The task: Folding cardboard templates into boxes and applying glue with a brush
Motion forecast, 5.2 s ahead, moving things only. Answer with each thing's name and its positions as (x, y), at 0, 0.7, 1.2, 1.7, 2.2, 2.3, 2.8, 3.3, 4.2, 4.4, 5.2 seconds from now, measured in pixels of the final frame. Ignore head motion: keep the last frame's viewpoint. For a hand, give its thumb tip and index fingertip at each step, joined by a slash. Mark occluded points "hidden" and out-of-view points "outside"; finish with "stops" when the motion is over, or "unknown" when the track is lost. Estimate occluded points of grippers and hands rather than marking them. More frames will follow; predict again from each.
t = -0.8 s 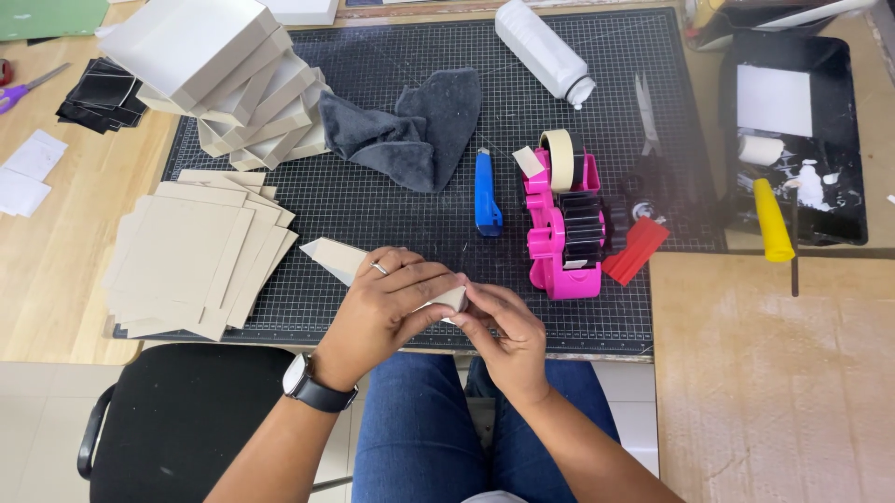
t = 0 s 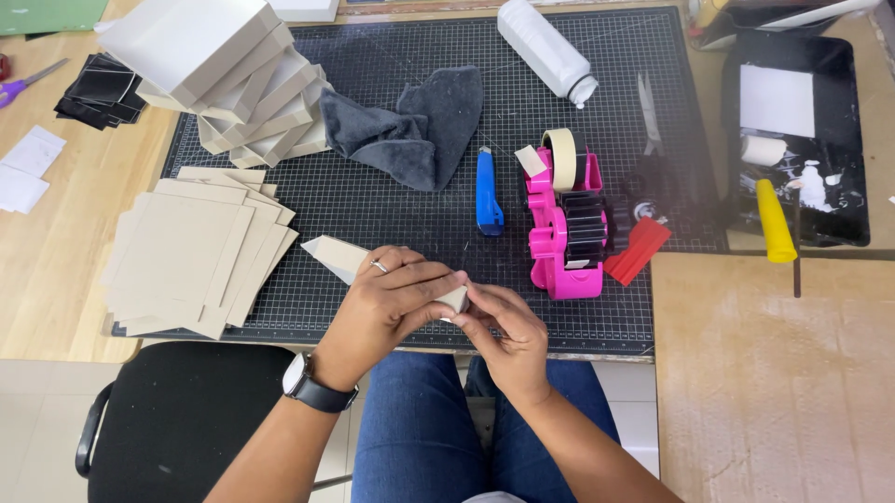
small piece of masking tape: hidden hidden hidden hidden hidden hidden hidden hidden (581, 244) (579, 244) (483, 287)
left hand: (462, 311)/(462, 280) (462, 310)/(465, 278) (461, 312)/(466, 280) (450, 308)/(464, 270) (456, 319)/(454, 289) (460, 330)/(451, 290) (465, 326)/(454, 292) (446, 314)/(453, 295) (449, 312)/(454, 293) stops
right hand: (458, 315)/(470, 286) (457, 316)/(470, 286) (456, 318)/(470, 288) (458, 317)/(471, 284) (458, 319)/(472, 284) (461, 319)/(471, 284) (481, 320)/(482, 276) (642, 229)/(651, 205) (626, 200)/(631, 211) (584, 243)/(598, 241) (494, 280)/(492, 223)

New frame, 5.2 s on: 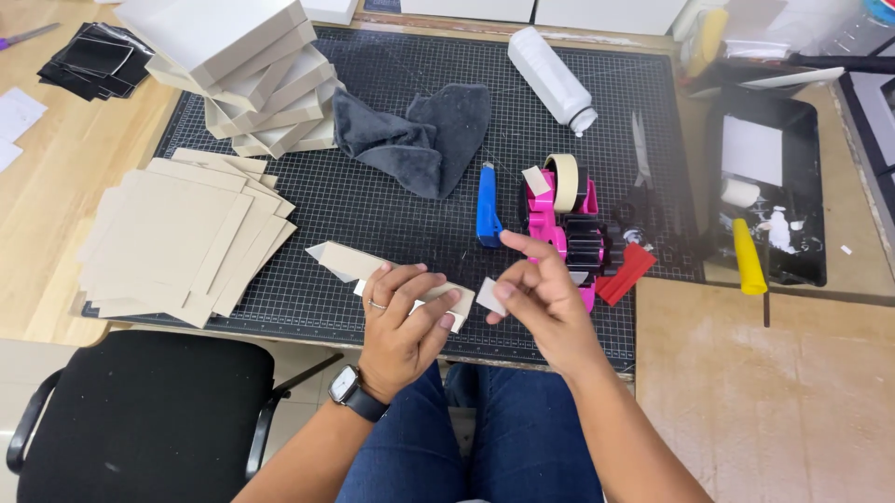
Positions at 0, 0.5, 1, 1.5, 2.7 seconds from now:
small piece of masking tape: (492, 296) (467, 304) (468, 306) (465, 304) (460, 307)
right hand: (501, 291)/(504, 236) (476, 299)/(480, 247) (474, 296)/(477, 247) (473, 303)/(475, 261) (457, 312)/(460, 294)

